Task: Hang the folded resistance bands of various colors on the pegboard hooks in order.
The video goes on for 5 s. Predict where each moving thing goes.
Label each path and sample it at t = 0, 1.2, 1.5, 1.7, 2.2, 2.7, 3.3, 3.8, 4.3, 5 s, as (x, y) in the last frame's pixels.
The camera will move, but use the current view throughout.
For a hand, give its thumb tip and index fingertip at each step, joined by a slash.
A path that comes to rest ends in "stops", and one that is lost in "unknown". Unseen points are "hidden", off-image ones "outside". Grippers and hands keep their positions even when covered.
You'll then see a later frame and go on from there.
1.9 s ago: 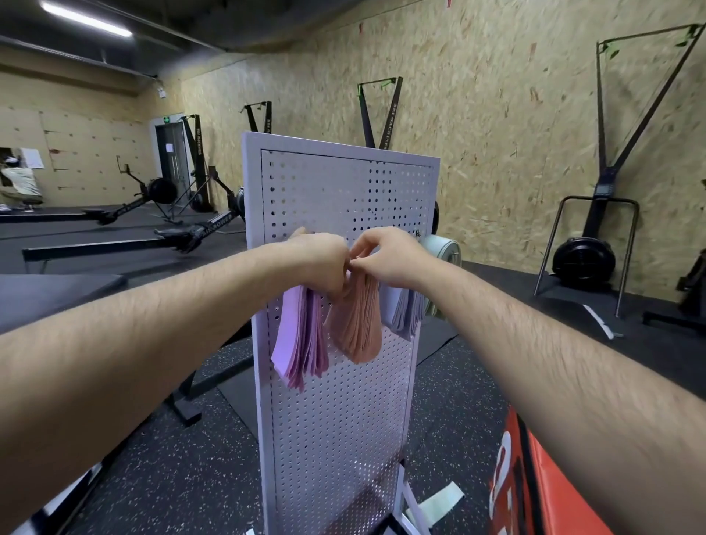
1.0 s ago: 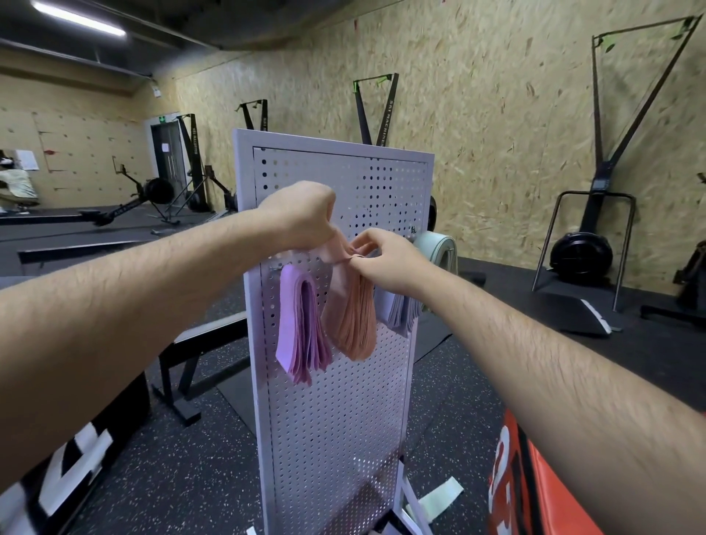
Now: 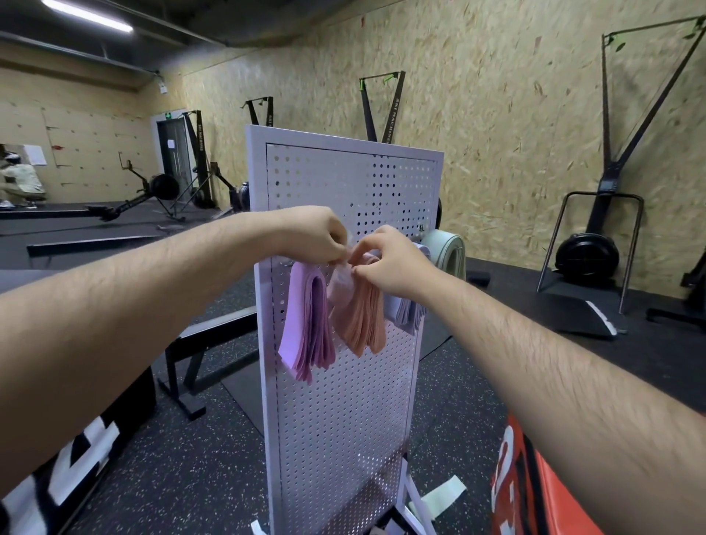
peach resistance band: (343, 265) (369, 259) (366, 265) (366, 265) (366, 265) (366, 265) (366, 265) (366, 265) (366, 265) hidden
peach resistance band: hidden hidden hidden hidden outside outside (439, 504) (459, 387) (393, 215) (374, 245)
left hand: (351, 250)/(335, 264) (376, 250)/(377, 240) (433, 385)/(447, 357) (432, 464)/(444, 440) outside/(395, 525) outside (426, 495)/(423, 495) (472, 400)/(445, 353) (391, 224)/(381, 210) (367, 250)/(360, 239)
right hand: (356, 262)/(349, 260) (385, 271)/(379, 249) (446, 369)/(436, 355) (452, 462)/(441, 442) outside outside (432, 507)/(420, 485) (453, 367)/(456, 342) (411, 224)/(417, 225) (396, 248)/(391, 249)

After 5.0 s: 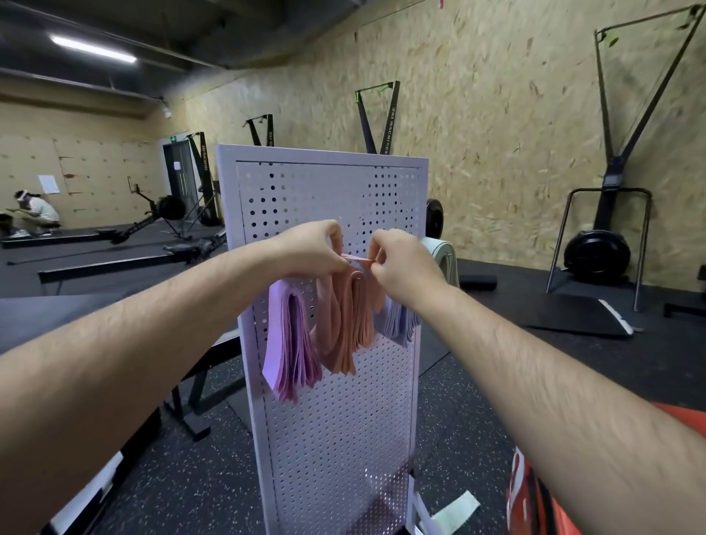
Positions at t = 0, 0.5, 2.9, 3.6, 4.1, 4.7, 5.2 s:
peach resistance band: (349, 259) (348, 272) hidden (339, 277) (339, 277) hidden hidden
peach resistance band: hidden hidden outside (428, 382) (384, 230) (357, 254) (349, 255)
left hand: (346, 264)/(339, 253) (353, 270)/(346, 259) outside (411, 411)/(415, 363) (370, 206)/(367, 217) (338, 237)/(339, 246) (331, 238)/(335, 240)
right hand: (378, 260)/(373, 261) (390, 285)/(375, 279) outside (461, 389)/(450, 371) (425, 239)/(420, 242) (393, 270)/(385, 270) (382, 283)/(368, 289)

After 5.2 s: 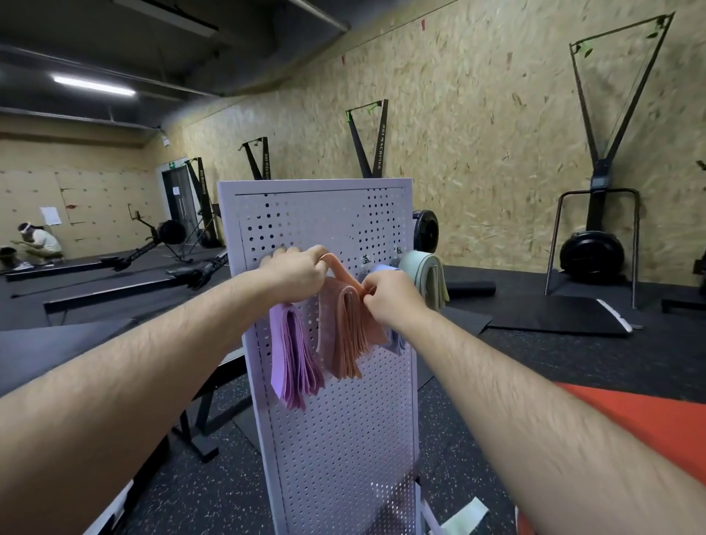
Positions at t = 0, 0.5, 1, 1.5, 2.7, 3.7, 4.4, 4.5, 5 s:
peach resistance band: (341, 271) (344, 287) (347, 290) (343, 289) (334, 295) hidden hidden hidden hidden
left hand: (323, 257)/(327, 259) (340, 287)/(332, 284) (351, 286)/(327, 284) (333, 298)/(337, 279) (405, 411)/(411, 379) outside outside outside outside
right hand: (372, 296)/(360, 302) (371, 310)/(361, 307) (373, 311)/(363, 316) (369, 294)/(358, 299) (421, 390)/(411, 380) outside outside outside outside

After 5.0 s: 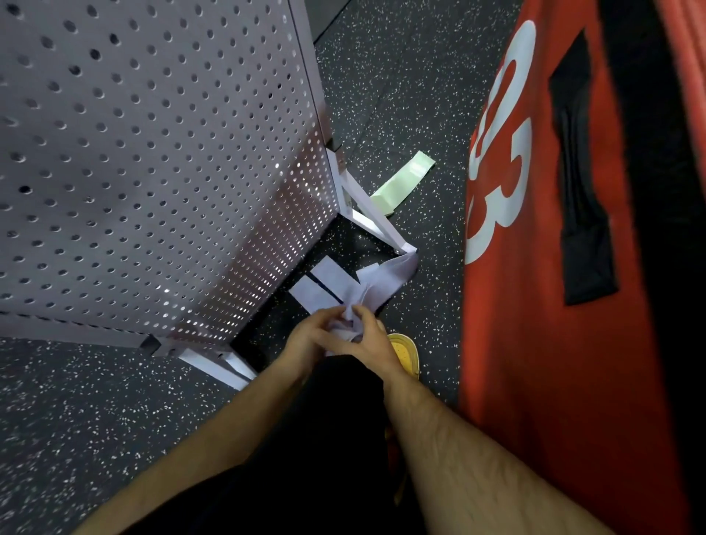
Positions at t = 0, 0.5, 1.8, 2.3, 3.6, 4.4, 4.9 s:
purple resistance band: (309, 305) (335, 315) (364, 287) (365, 286) hidden hidden hidden
light green resistance band: (402, 184) (402, 184) (402, 184) (406, 179) outside outside outside
light blue resistance band: (386, 281) (397, 275) (397, 275) (397, 275) (397, 275) (397, 275) (366, 281)
light blue resistance band: (335, 280) (345, 284) (360, 309) (354, 312) outside outside outside
light blue resistance band: (314, 297) (371, 290) (395, 272) (347, 275) hidden hidden hidden
left hand: (346, 324)/(350, 318) (325, 302)/(326, 286) (407, 224)/(398, 212) (404, 211)/(400, 213) unknown
right hand: (318, 330)/(346, 305) (380, 319)/(377, 294) (394, 284)/(399, 278) (403, 277)/(408, 272) unknown

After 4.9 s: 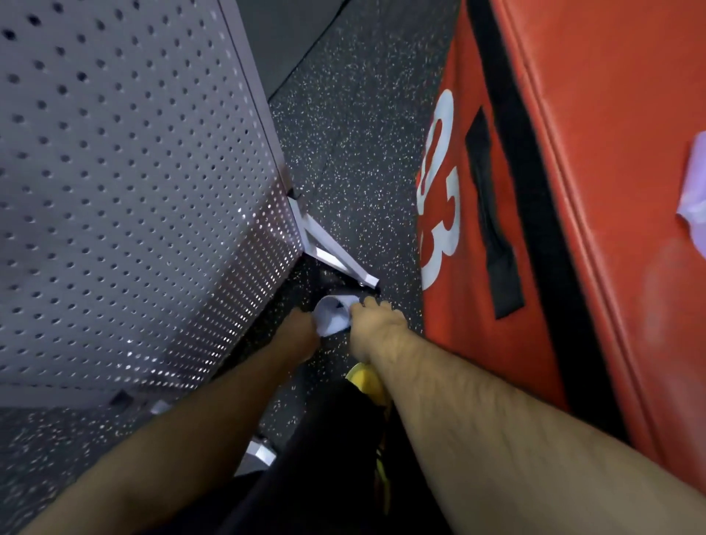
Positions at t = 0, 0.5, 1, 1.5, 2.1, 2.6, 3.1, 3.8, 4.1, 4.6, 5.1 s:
purple resistance band: (695, 199) (695, 199) (695, 199) (695, 199) (695, 199) (695, 199) (695, 199) (695, 199) outside outside outside
light blue resistance band: (334, 314) (659, 85) hidden hidden hidden hidden hidden hidden hidden hidden hidden
right hand: (359, 343)/(356, 305) outside unknown

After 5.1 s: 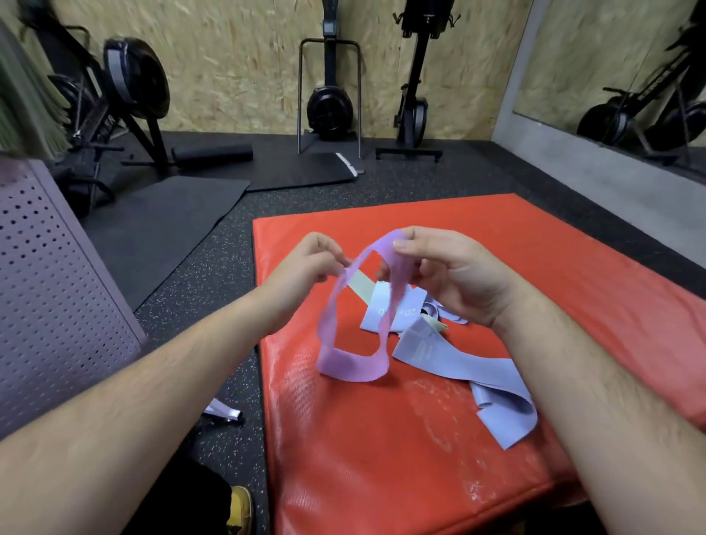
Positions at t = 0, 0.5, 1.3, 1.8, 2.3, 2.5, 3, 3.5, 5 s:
purple resistance band: (359, 303) (393, 271) (335, 250) hidden hidden hidden hidden hidden hidden
left hand: (345, 270)/(341, 259) (381, 268)/(372, 274) (361, 238)/(322, 191) (53, 178)/(1, 129) unknown
right hand: (393, 250)/(380, 255) (401, 235)/(388, 212) (327, 180)/(324, 183) outside unknown

